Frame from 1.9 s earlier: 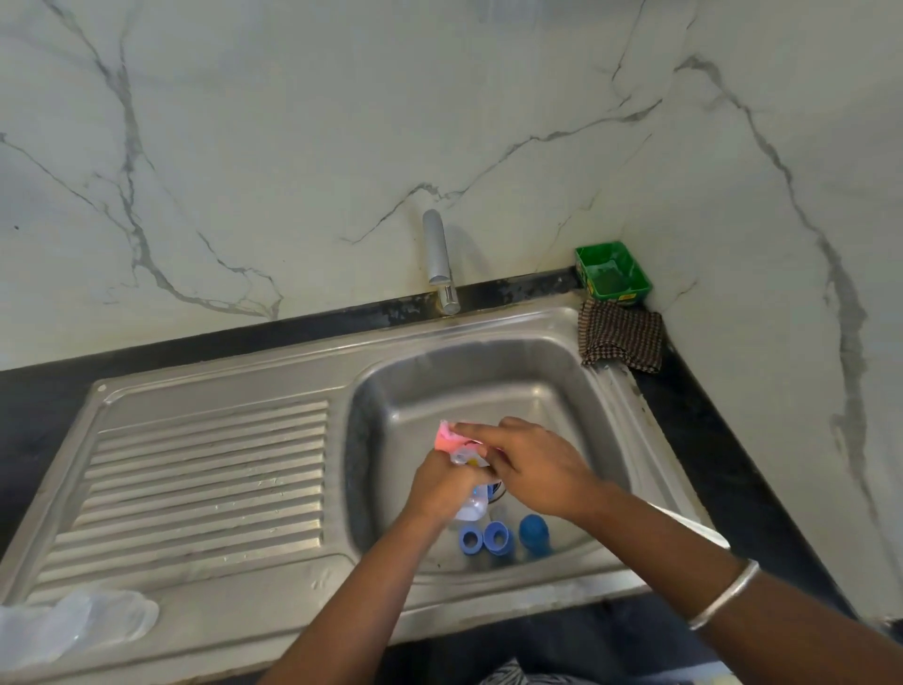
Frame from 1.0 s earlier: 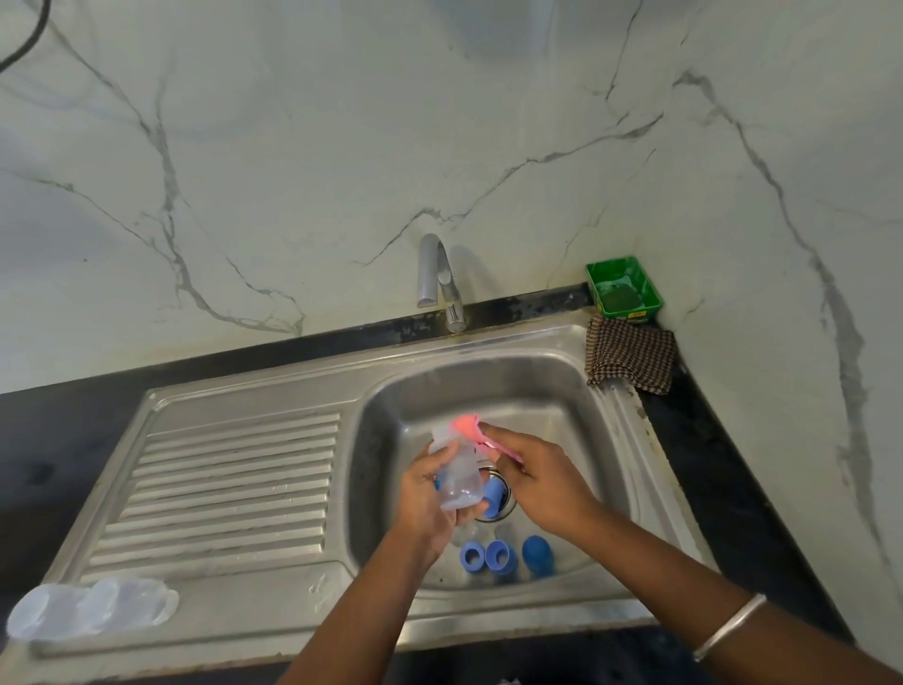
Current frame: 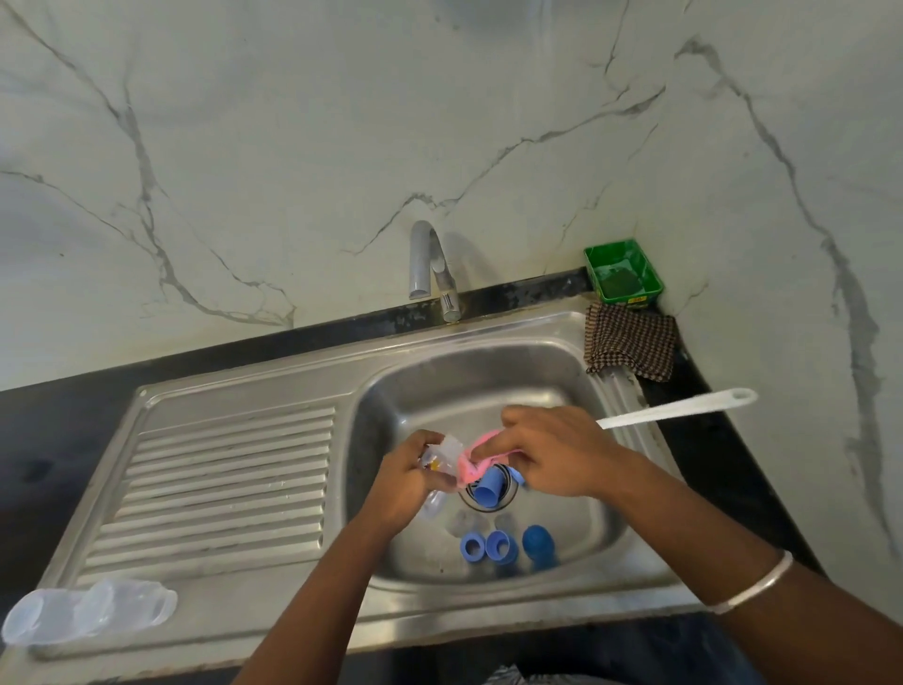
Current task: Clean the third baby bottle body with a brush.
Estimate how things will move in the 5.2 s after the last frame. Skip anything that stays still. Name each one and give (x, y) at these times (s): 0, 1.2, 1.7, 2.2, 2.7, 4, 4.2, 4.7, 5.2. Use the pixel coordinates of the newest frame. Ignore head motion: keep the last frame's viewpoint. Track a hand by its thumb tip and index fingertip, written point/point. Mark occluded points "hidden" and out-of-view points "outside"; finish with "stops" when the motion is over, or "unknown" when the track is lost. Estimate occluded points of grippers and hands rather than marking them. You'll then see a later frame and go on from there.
small clear baby bottle with cartoon print: (442, 466) (443, 466) (419, 461) (409, 475) (405, 485) (410, 494) (405, 486) (400, 488) (374, 516)
pink sponge bottle brush with white handle: (590, 427) (596, 480) (517, 458) (556, 489) (561, 489) (509, 481) (488, 499) (497, 478) (470, 462)
left hand: (463, 491)/(450, 447) (460, 498)/(445, 455) (438, 493)/(421, 454) (435, 508)/(414, 463) (422, 513)/(412, 474) (406, 511)/(414, 476) (395, 498)/(409, 466) (397, 517)/(412, 478) (372, 529)/(399, 506)
right hand: (507, 451)/(462, 443) (493, 462)/(498, 472) (482, 436)/(457, 414) (454, 467)/(425, 445) (457, 479)/(454, 466) (445, 487)/(454, 502) (454, 491)/(453, 506) (448, 486)/(433, 483) (470, 467)/(428, 471)

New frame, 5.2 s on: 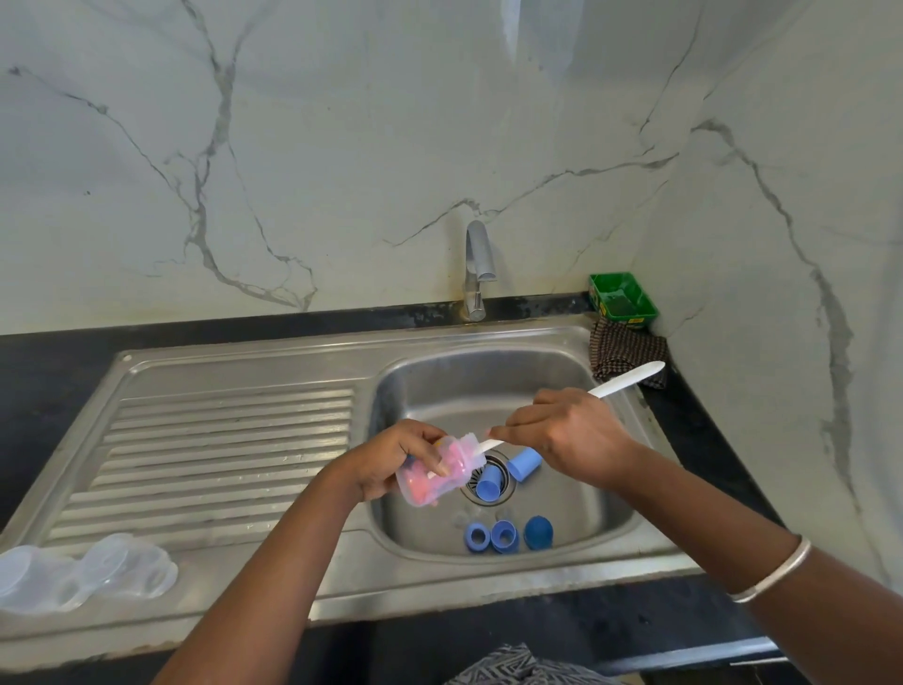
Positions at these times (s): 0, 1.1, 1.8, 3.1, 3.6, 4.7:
small clear baby bottle with cartoon print: (439, 470) (455, 453) (428, 473) (427, 467) (439, 462) (471, 413)
pink sponge bottle brush with white handle: (529, 427) (553, 447) (525, 437) (524, 439) (532, 445) (613, 406)
left hand: (443, 479)/(459, 465) (441, 462)/(473, 431) (435, 476)/(455, 473) (435, 485)/(456, 444) (452, 470)/(461, 451) (479, 440)/(480, 395)
right hand: (525, 433)/(491, 432) (496, 444)/(483, 443) (519, 440)/(499, 434) (495, 448)/(478, 442) (500, 450)/(486, 442) (590, 412)/(584, 404)

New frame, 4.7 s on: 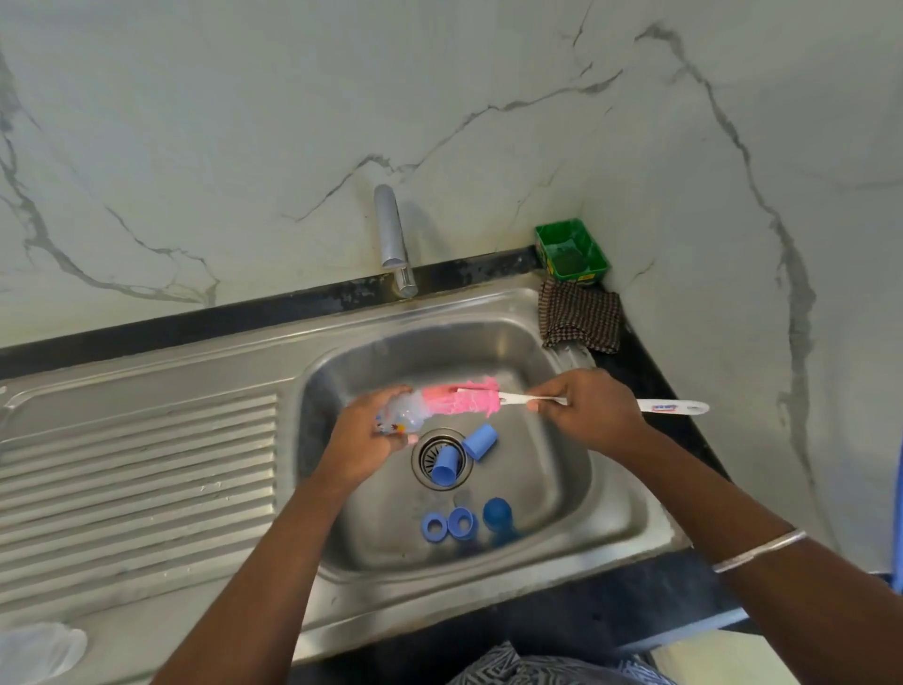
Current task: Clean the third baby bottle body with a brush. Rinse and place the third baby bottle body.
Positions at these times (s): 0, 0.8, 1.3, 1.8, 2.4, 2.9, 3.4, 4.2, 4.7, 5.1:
small clear baby bottle with cartoon print: (402, 414) (448, 387) (429, 362) (407, 339) (410, 337) (409, 340) (416, 353) (417, 345) (415, 354) (411, 355)
pink sponge bottle brush with white handle: (550, 401) (619, 350) (628, 354) stops
left hand: (415, 443)/(411, 392) (471, 402)/(441, 370) (451, 373)/(425, 343) (431, 348)/(404, 324) (434, 353)/(411, 322) (427, 351)/(412, 328) (409, 337)/(413, 333) (381, 361)/(390, 362) (375, 371)/(380, 369) (381, 378)/(389, 371)
right hand: (532, 400)/(526, 391) (622, 357)/(619, 351) (486, 322)/(483, 303) (405, 267)/(396, 277) (392, 280)/(398, 292) (407, 333)/(402, 321) (422, 338)/(402, 356) (408, 356)/(418, 332) (405, 362)/(414, 335) (401, 360)/(409, 337)

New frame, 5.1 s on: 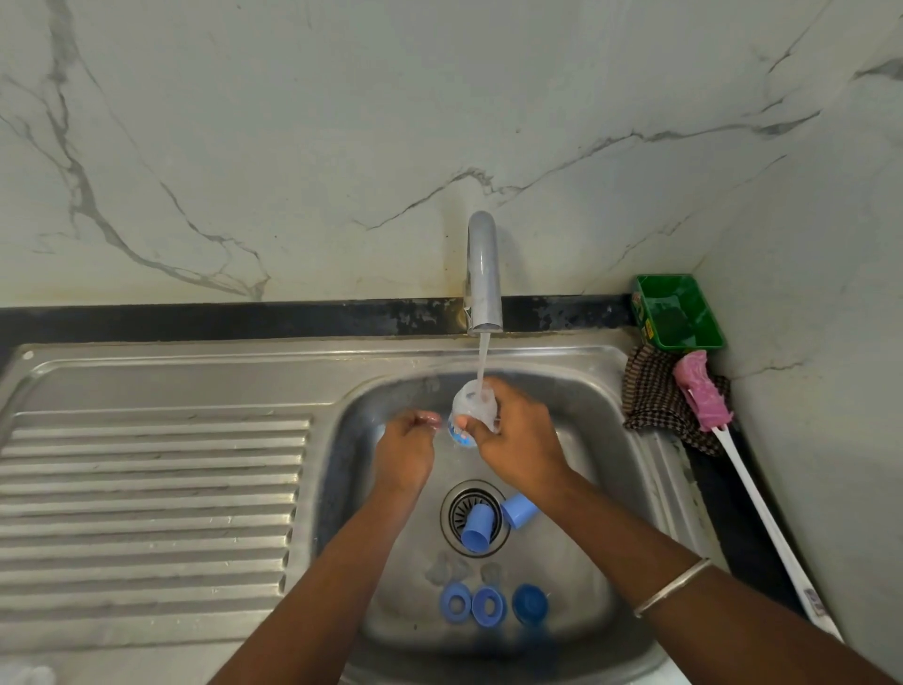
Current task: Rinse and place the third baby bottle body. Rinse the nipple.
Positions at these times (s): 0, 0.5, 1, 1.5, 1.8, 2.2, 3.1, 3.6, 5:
small clear baby bottle with cartoon print: (473, 412) (480, 412) (475, 411) (482, 432) (488, 496) (501, 506) (446, 525) (350, 530) outside
left hand: (431, 429)/(442, 422) (502, 432)/(488, 397) (488, 432)/(467, 396) (483, 394)/(479, 417) (462, 459)/(487, 498) (452, 522)/(458, 536) (402, 547)/(408, 508) (363, 571)/(350, 520) (295, 672)/(297, 615)
right hand: (461, 417)/(473, 389) (499, 369)/(498, 359) (458, 321)/(470, 325) (494, 395)/(491, 407) (476, 463)/(489, 448) (495, 526)/(509, 490) (431, 525)/(454, 488) (330, 543)/(371, 500) outside/(105, 605)

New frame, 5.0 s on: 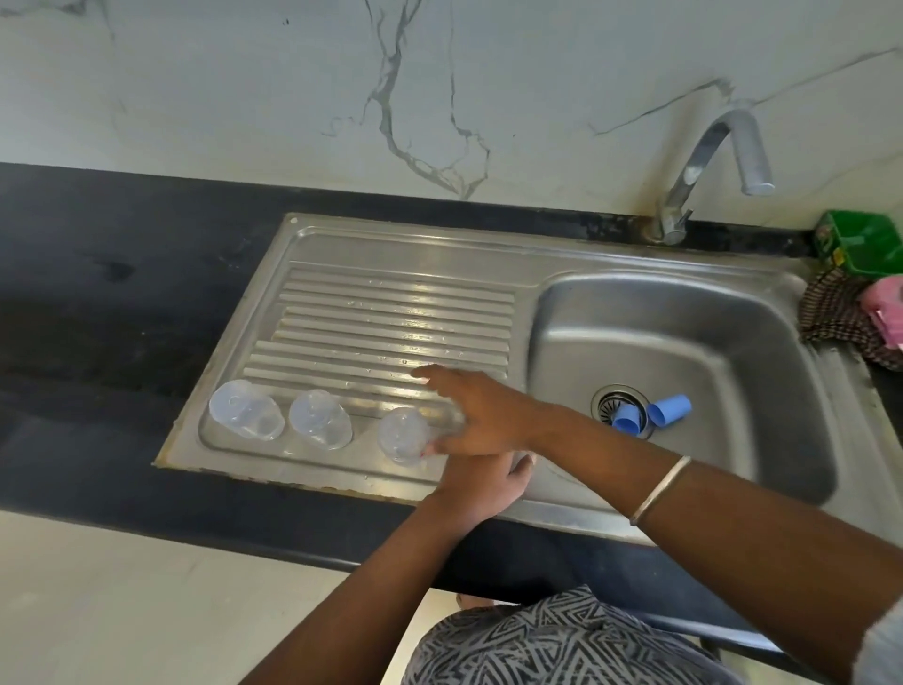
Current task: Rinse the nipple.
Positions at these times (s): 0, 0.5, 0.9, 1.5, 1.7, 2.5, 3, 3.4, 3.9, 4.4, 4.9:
clear silicone bottle nipple: (602, 444) (602, 444) (602, 444) (595, 434) (593, 430) (642, 380) (665, 301) (673, 290) (677, 285) (668, 296) (665, 303)
left hand: (532, 451)/(522, 422) (581, 410)/(578, 388) (607, 415)/(601, 400) (591, 414)/(590, 407) (583, 414)/(589, 407) (655, 390)/(656, 371) (682, 309)/(673, 289) (693, 295)/(679, 278) (697, 294)/(681, 273) (674, 279)/(681, 284) (677, 283)/(676, 302)
right hand: (426, 450)/(411, 373) (635, 412)/(637, 409) (621, 473)/(621, 458) (603, 439)/(596, 435) (600, 422)/(595, 424) (655, 372)/(649, 375) (682, 228)/(688, 210) (674, 224)/(663, 230) (665, 228)/(675, 232) (703, 261)/(689, 256) (670, 301)/(675, 301)

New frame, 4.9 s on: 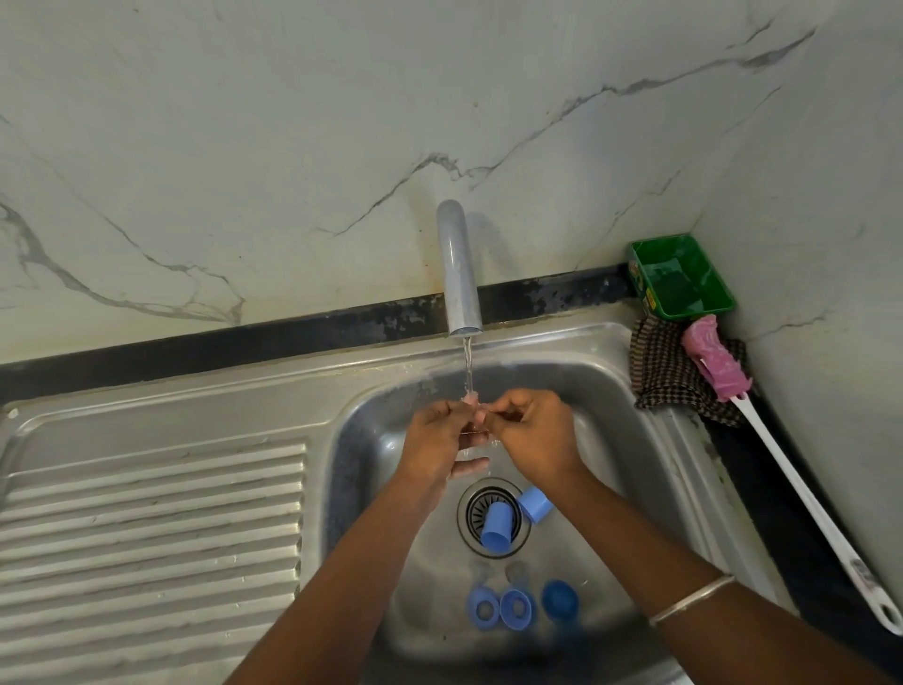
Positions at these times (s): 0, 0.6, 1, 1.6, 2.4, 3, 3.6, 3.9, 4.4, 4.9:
pink sponge bottle brush with white handle: (776, 453) (776, 453) (776, 453) (776, 453) (776, 453) (776, 453) (776, 453) (776, 453) (772, 443) (771, 486)
clear silicone bottle nipple: (474, 415) (457, 414) (458, 413) (467, 412) (464, 392) (477, 443) (512, 470) (530, 484) (559, 506) (537, 512)
left hand: (476, 394)/(484, 414) (456, 437)/(458, 401) (441, 418)/(449, 406) (470, 394)/(481, 413) (458, 388)/(488, 382) (487, 430)/(477, 433) (511, 471)/(502, 489) (530, 480)/(511, 462) (545, 478)/(530, 498) (516, 479)/(516, 492)
right hand: (476, 415)/(478, 418) (471, 421)/(461, 410) (469, 412)/(466, 410) (471, 387)/(481, 407) (455, 321)/(464, 315) (474, 316)/(468, 324) (537, 469)/(549, 486) (610, 414)/(610, 415) (717, 384)/(733, 359) (671, 437)/(668, 381)

